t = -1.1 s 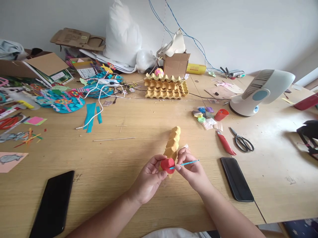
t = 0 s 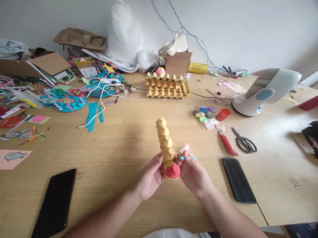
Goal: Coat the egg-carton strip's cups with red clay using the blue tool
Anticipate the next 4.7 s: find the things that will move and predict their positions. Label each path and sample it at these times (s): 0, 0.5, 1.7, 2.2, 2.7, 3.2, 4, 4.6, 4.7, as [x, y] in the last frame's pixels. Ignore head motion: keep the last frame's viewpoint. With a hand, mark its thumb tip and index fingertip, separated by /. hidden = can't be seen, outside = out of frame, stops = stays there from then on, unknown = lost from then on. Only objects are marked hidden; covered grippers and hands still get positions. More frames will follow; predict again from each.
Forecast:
blue sculpting tool: [189, 158] [188, 164] [181, 170] [184, 167] [181, 168] [187, 167] [183, 169] stops
left hand: [162, 157]/[169, 154] [159, 156]/[164, 154] [157, 161]/[166, 160] [156, 162]/[166, 158] [156, 162]/[166, 157] [156, 163]/[165, 157] [156, 165]/[165, 160] stops
right hand: [186, 155]/[187, 160] [181, 164]/[184, 168] [173, 172]/[177, 174] [179, 167]/[183, 172] [175, 168]/[179, 173] [179, 167]/[183, 172] [176, 169]/[181, 173] stops

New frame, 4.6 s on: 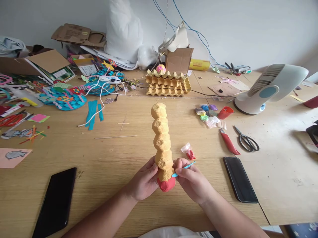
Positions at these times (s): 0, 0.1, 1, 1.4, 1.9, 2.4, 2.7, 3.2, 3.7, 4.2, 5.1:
yellow egg-carton strip with red clay tip: [162, 145] [162, 146] [163, 146] [163, 146] [164, 146] [165, 147] [164, 146] [164, 145] [176, 138] [174, 139] [170, 140]
left hand: [157, 164]/[165, 159] [157, 164]/[166, 159] [156, 165]/[165, 158] [157, 165]/[166, 159] [157, 164]/[166, 159] [159, 161]/[167, 158] [159, 158]/[167, 156] [160, 157]/[167, 157] [163, 164]/[166, 173] [165, 169]/[168, 173] [168, 171]/[169, 172]
right hand: [176, 170]/[182, 174] [175, 171]/[182, 175] [175, 172]/[181, 176] [177, 171]/[183, 175] [178, 173]/[183, 176] [173, 172]/[179, 176] [179, 164]/[183, 169] [176, 161]/[172, 164] [183, 161]/[182, 166] [179, 164]/[178, 170] [177, 164]/[178, 170]

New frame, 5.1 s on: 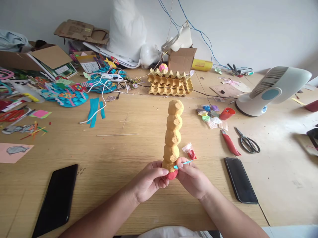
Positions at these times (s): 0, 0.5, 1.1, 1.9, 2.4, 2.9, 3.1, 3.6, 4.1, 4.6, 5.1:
yellow egg-carton strip with red clay tip: [172, 139] [174, 139] [174, 139] [174, 142] [170, 144] [167, 142] [168, 142] [171, 146] stops
blue sculpting tool: [183, 163] [183, 163] [184, 161] [179, 158] [180, 155] [191, 156] [192, 162] [189, 164] [189, 163] [192, 162] [189, 163]
left hand: [169, 170]/[170, 171] [168, 168]/[170, 170] [167, 162]/[169, 167] [162, 155]/[169, 160] [169, 167]/[172, 161] [162, 161]/[164, 157] [163, 162]/[165, 159] [166, 170]/[169, 164] [167, 169]/[170, 164] [165, 168]/[169, 162] [165, 169]/[172, 165]
right hand: [179, 163]/[179, 169] [180, 162]/[179, 166] [180, 158]/[179, 162] [180, 156]/[180, 161] [181, 153]/[176, 155] [186, 152]/[185, 157] [185, 159]/[184, 163] [180, 164]/[182, 167] [179, 162]/[181, 165] [184, 162]/[185, 166] [179, 166]/[183, 167]

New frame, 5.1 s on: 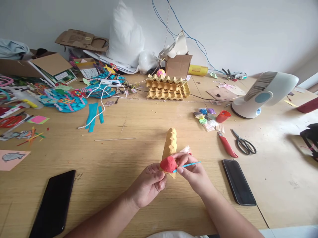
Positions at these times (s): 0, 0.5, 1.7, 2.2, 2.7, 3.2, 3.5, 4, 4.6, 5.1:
left hand: [163, 173]/[170, 168] [164, 174]/[170, 171] [165, 172]/[169, 170] [166, 174]/[169, 173] [162, 162]/[170, 164] [164, 164]/[169, 166] stops

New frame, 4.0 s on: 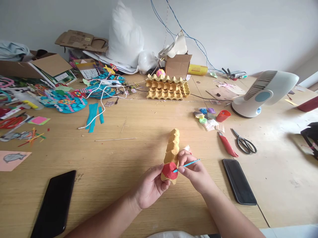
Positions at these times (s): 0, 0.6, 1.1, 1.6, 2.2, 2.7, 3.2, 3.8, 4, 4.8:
yellow egg-carton strip with red clay tip: [172, 155] [172, 154] [172, 154] [171, 153] [171, 152] [171, 151] [171, 151] [168, 148] [171, 150] [172, 150]
left hand: [165, 164]/[169, 167] [163, 164]/[168, 165] [164, 164]/[169, 165] [165, 164]/[169, 165] [164, 164]/[169, 164] [165, 163]/[169, 164] [164, 164]/[169, 164] [161, 164]/[166, 166] [162, 167]/[167, 170] [162, 168]/[164, 178]
right hand: [178, 167]/[181, 170] [177, 169]/[180, 170] [177, 168]/[181, 170] [178, 167]/[181, 171] [177, 167]/[180, 170] [176, 168]/[178, 169] [177, 168]/[178, 170] [183, 163]/[184, 167] [182, 172]/[182, 174] [181, 172]/[182, 174]

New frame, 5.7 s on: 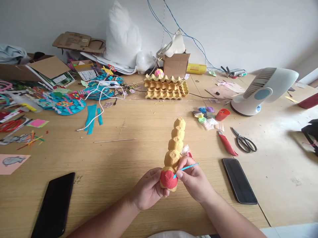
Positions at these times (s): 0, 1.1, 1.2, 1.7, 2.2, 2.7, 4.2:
yellow egg-carton strip with red clay tip: [174, 153] [165, 145] [166, 145] [160, 148] [160, 146] [162, 148] [162, 151]
blue sculpting tool: [186, 169] [188, 165] [189, 164] [186, 165] [190, 160] [185, 173] [184, 173]
left hand: [161, 171]/[164, 183] [157, 164]/[163, 172] [159, 167]/[163, 177] [159, 162]/[168, 157] [155, 159]/[160, 151] [161, 164]/[165, 158] [160, 160]/[164, 156]
right hand: [177, 173]/[180, 171] [186, 164]/[185, 166] [187, 163]/[185, 165] [183, 163]/[183, 165] [186, 157]/[187, 162] [175, 171]/[178, 175] [174, 172]/[176, 176]

